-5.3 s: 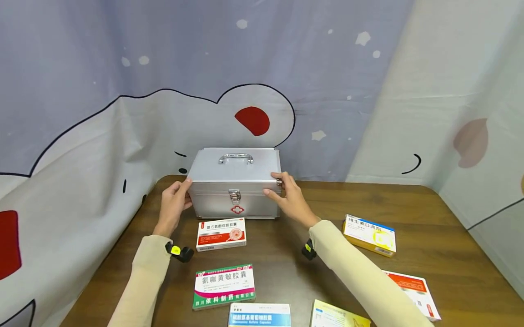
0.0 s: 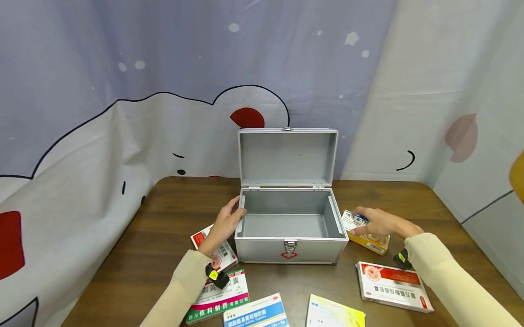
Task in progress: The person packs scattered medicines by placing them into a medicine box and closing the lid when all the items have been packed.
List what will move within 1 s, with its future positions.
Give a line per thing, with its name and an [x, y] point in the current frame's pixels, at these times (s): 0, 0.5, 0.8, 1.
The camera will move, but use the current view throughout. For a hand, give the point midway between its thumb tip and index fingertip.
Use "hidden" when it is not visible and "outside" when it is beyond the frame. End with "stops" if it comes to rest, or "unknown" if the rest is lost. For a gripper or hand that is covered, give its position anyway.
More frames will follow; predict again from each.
white, orange and blue vitamin D box: [366, 232] [365, 226] [371, 198] [374, 190]
right hand: [348, 221] [352, 219] [359, 193] [361, 186]

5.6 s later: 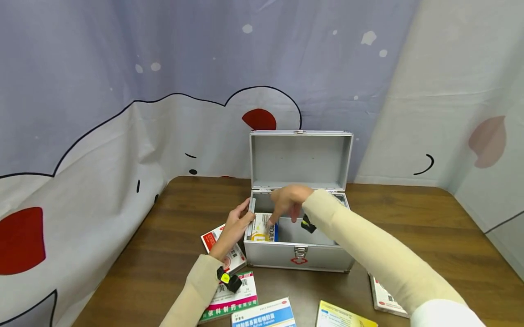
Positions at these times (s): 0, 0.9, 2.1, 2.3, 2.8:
large red and white medicine box: [389, 300] [389, 300] [404, 288] [404, 274] [371, 221]
right hand: [272, 216] [367, 236] [395, 282] [394, 267] [370, 219]

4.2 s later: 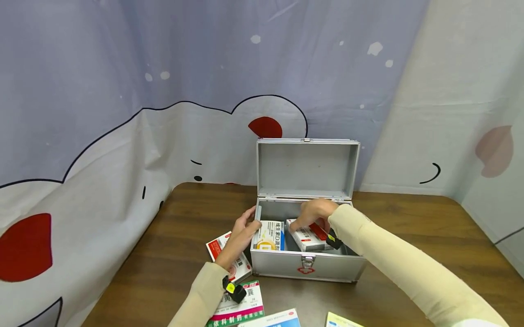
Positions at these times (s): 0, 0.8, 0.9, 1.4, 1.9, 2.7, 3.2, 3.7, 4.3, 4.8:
white and yellow medicine box: [344, 322] [344, 322] [344, 322] [344, 322] [344, 322] [341, 326] [343, 322] [346, 319] [352, 263] [337, 229]
right hand: [298, 227] [292, 237] [292, 240] [300, 231] [291, 230] [328, 326] unknown

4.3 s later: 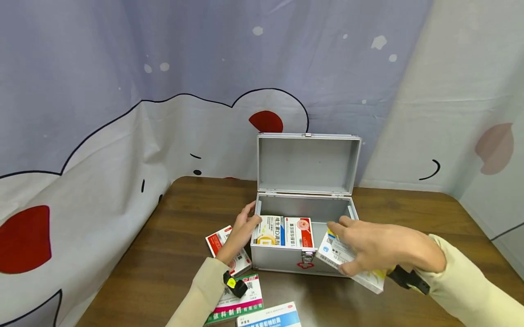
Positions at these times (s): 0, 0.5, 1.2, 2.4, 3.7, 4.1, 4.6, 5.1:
white and yellow medicine box: [352, 259] [338, 224] [329, 228] [324, 238] stops
right hand: [331, 244] [324, 222] [316, 217] [314, 230] [325, 203] [346, 199] [350, 202] [351, 204]

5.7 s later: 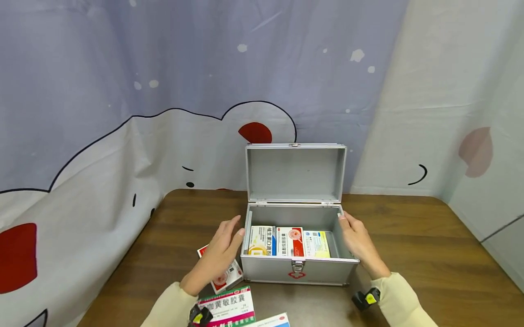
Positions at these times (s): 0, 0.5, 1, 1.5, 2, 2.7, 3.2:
blue and white medicine box: [270, 322] [270, 322] [272, 321] [267, 304] [260, 284] [274, 238] [274, 229]
left hand: [243, 222] [275, 290] [286, 324] unknown

